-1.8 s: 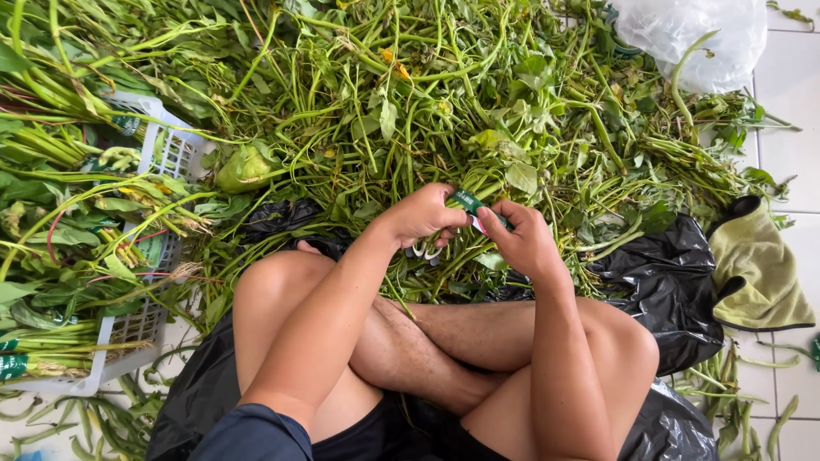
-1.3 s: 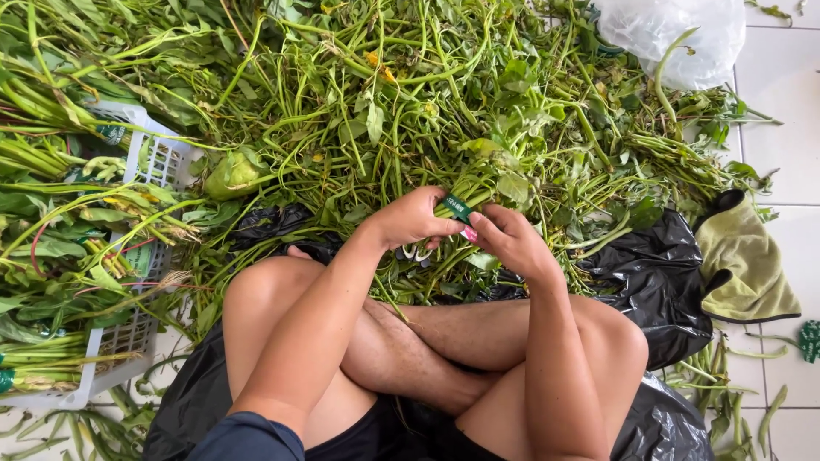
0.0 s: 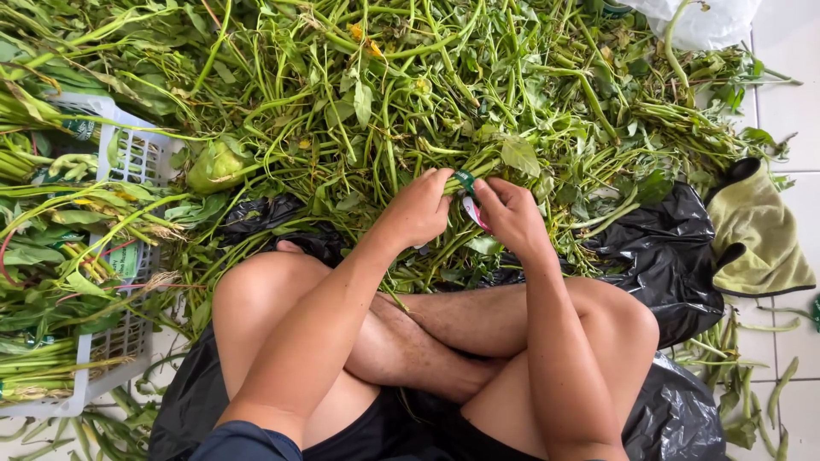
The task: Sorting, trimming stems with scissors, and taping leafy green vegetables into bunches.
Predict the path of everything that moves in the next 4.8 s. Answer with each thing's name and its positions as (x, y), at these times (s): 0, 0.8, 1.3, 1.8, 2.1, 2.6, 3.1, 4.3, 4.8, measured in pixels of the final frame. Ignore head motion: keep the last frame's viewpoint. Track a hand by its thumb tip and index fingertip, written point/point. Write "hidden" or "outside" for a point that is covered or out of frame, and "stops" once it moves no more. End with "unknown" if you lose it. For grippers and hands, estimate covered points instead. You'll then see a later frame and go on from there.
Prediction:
bunch of leafy greens: (500, 156) (497, 147) (503, 142) (500, 141) (505, 132) (506, 129) (528, 146) (513, 125) (501, 121)
roll of green tape: (482, 210) (489, 220) (493, 216) (497, 221) (493, 231) (478, 219) (478, 204) (485, 208) (493, 206)
left hand: (448, 195)/(449, 172) (444, 180)/(450, 158) (452, 178)/(454, 166) (461, 183)/(457, 146) (453, 173)/(452, 149) (453, 171)/(450, 141) (456, 173)/(462, 155) (462, 193)/(456, 172) (481, 176)/(454, 165)
right hand: (479, 185)/(474, 205) (499, 181)/(483, 202) (510, 178)/(498, 197) (511, 182)/(505, 202) (497, 192)/(488, 214) (479, 193)/(469, 199) (464, 196)/(475, 187) (468, 194)/(483, 172) (473, 196)/(480, 191)

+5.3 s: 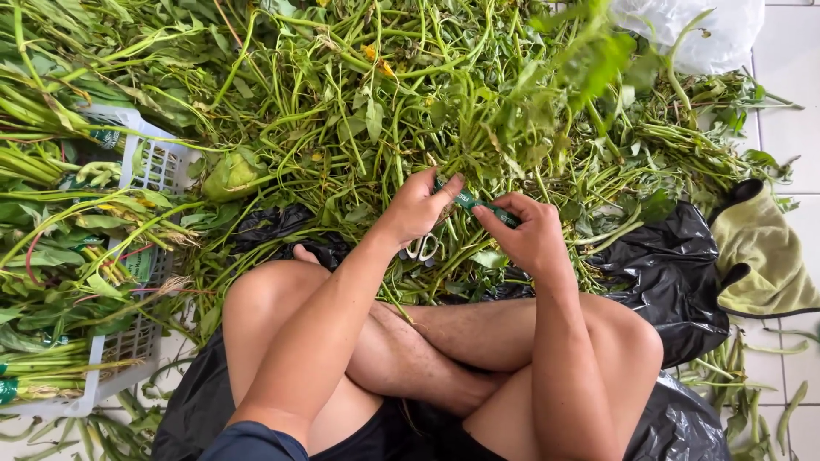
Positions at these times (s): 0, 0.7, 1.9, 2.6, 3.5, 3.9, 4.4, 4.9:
bunch of leafy greens: (502, 122) (460, 112) (464, 129) (471, 130) (453, 128) (455, 129) (461, 135) (462, 131)
roll of green tape: (504, 220) (502, 210) (495, 212) (488, 211) (486, 212) (493, 215) (487, 218) (482, 217)
left hand: (458, 178)/(462, 189) (437, 164)/(448, 184) (460, 188)/(440, 182) (454, 200)/(447, 191) (453, 190)/(450, 181) (448, 189)/(446, 184) (453, 195)/(454, 196) (464, 198)/(452, 201)
right hand: (480, 212)/(487, 218) (490, 203)/(496, 211) (485, 206)/(493, 206) (479, 211)/(486, 204) (472, 212)/(478, 203) (474, 215)/(481, 206) (471, 217)/(473, 206) (467, 221)/(472, 202)

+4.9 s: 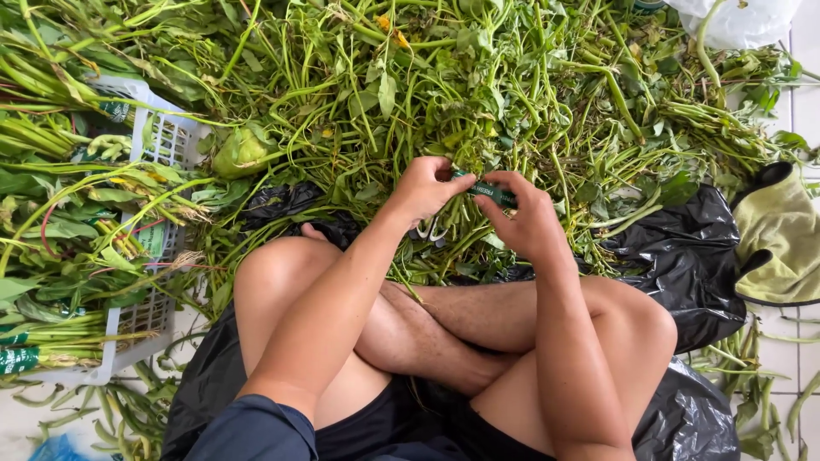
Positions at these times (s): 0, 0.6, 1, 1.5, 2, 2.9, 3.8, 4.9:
bunch of leafy greens: (474, 109) (466, 108) (468, 106) (469, 101) (459, 114) (456, 118) (458, 115) (466, 116)
roll of green tape: (495, 196) (507, 201) (509, 207) (502, 220) (488, 217) (476, 220) stops
small scissors: (429, 228) (429, 228) (429, 228) (429, 228) (429, 228) hidden (436, 263) (486, 209)
left hand: (475, 178)/(462, 181) (448, 166)/(442, 159) (443, 171)/(439, 162) (439, 170)/(432, 165) (441, 164)/(439, 174) (450, 156)/(439, 177) (449, 154)/(435, 175) (460, 156)/(432, 151)
right hand: (478, 201)/(483, 182) (483, 212)/(496, 194) (505, 204)/(510, 200) (505, 212)/(507, 209) (503, 218)/(508, 192) (409, 238)/(430, 223) (452, 296)/(453, 268) (494, 229)/(485, 210)

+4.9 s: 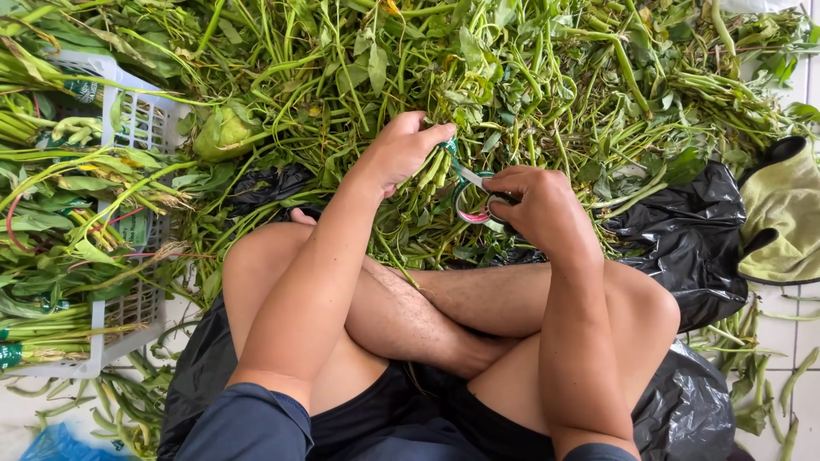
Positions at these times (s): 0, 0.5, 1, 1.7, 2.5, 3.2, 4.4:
bunch of leafy greens: (466, 83) (455, 75) (447, 71) (451, 64) (450, 128) (461, 156) (426, 170)
roll of green tape: (479, 200) (479, 200) (479, 200) (480, 218) (665, 326) hidden (679, 296)
small scissors: (487, 190) (487, 197) (510, 165) (510, 175) (509, 184) stops
left hand: (459, 129)/(428, 123) (438, 117)/(426, 121) (424, 105)/(422, 131) (429, 109)/(406, 112) (446, 173)/(421, 161) (439, 199)/(435, 209) (417, 225)/(432, 238)
right hand: (494, 210)/(484, 189) (502, 227)/(492, 205) (527, 167)/(521, 150) (490, 195)/(481, 189) (682, 319)/(685, 308) (650, 240)/(658, 239) (446, 230)/(434, 254)

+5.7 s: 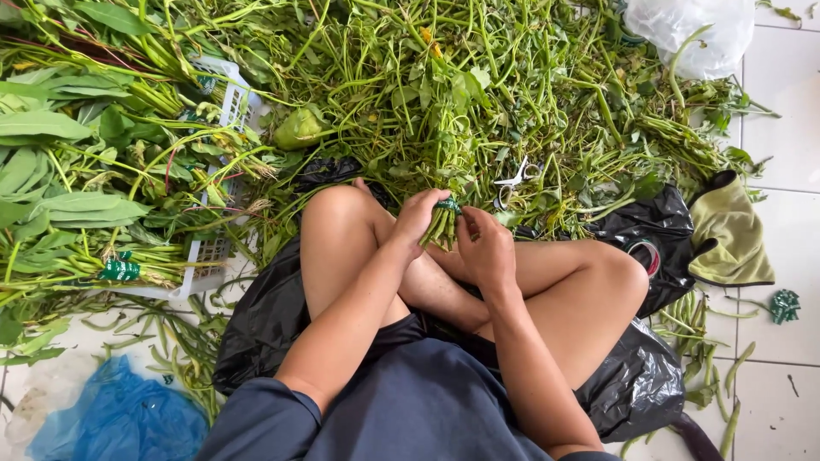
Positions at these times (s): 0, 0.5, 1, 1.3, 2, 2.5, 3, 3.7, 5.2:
bunch of leafy greens: (455, 147) (449, 146) (445, 147) (445, 152) (447, 139) (444, 136) (452, 130) (464, 146) (136, 222)
left hand: (449, 192)/(448, 199) (440, 194)/(436, 202) (440, 201)/(436, 209) (433, 201)/(431, 211) (431, 189)/(433, 187) (461, 209)/(450, 197) (461, 206)/(455, 193) (402, 215)/(399, 191) (99, 297)/(90, 291)
right hand: (460, 221)/(463, 211) (456, 228)/(462, 217) (470, 232)/(480, 216) (475, 248)/(470, 227) (470, 214)/(457, 223) (469, 213)/(456, 223) (468, 207)/(459, 221) (409, 216)/(422, 212) (115, 288)/(129, 265)

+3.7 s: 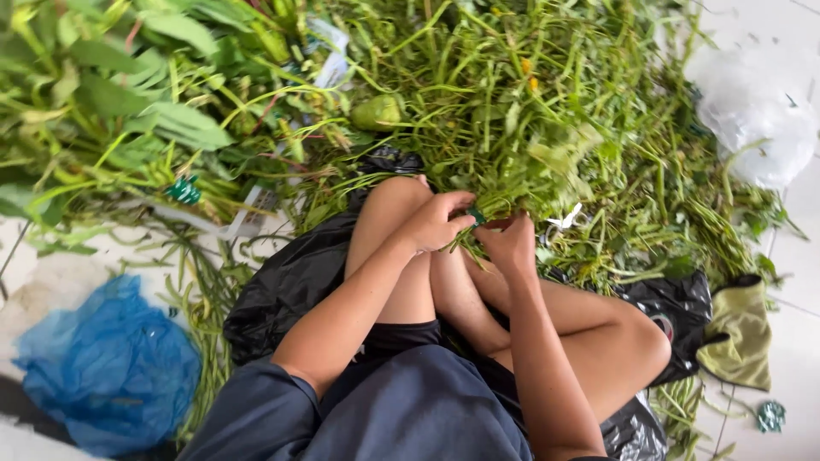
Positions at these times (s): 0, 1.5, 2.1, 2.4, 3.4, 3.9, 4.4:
bunch of leafy greens: (525, 179) (204, 155) (172, 161) stops
green cloth with black trim: (738, 336) (738, 336) (738, 336) (738, 336) (738, 336) (751, 338) (775, 327)
left hand: (473, 220)/(474, 198) (170, 210)/(164, 203) (296, 193)/(325, 179) (416, 209)/(406, 163) (454, 162)/(448, 142) (462, 184)/(460, 172) (501, 236)/(505, 227)
right hand: (476, 224)/(488, 224) (189, 207)/(204, 190) (524, 210)/(520, 205) (595, 272)/(588, 267) (769, 388)/(763, 387) (687, 347)/(713, 367) (807, 323)/(797, 325)

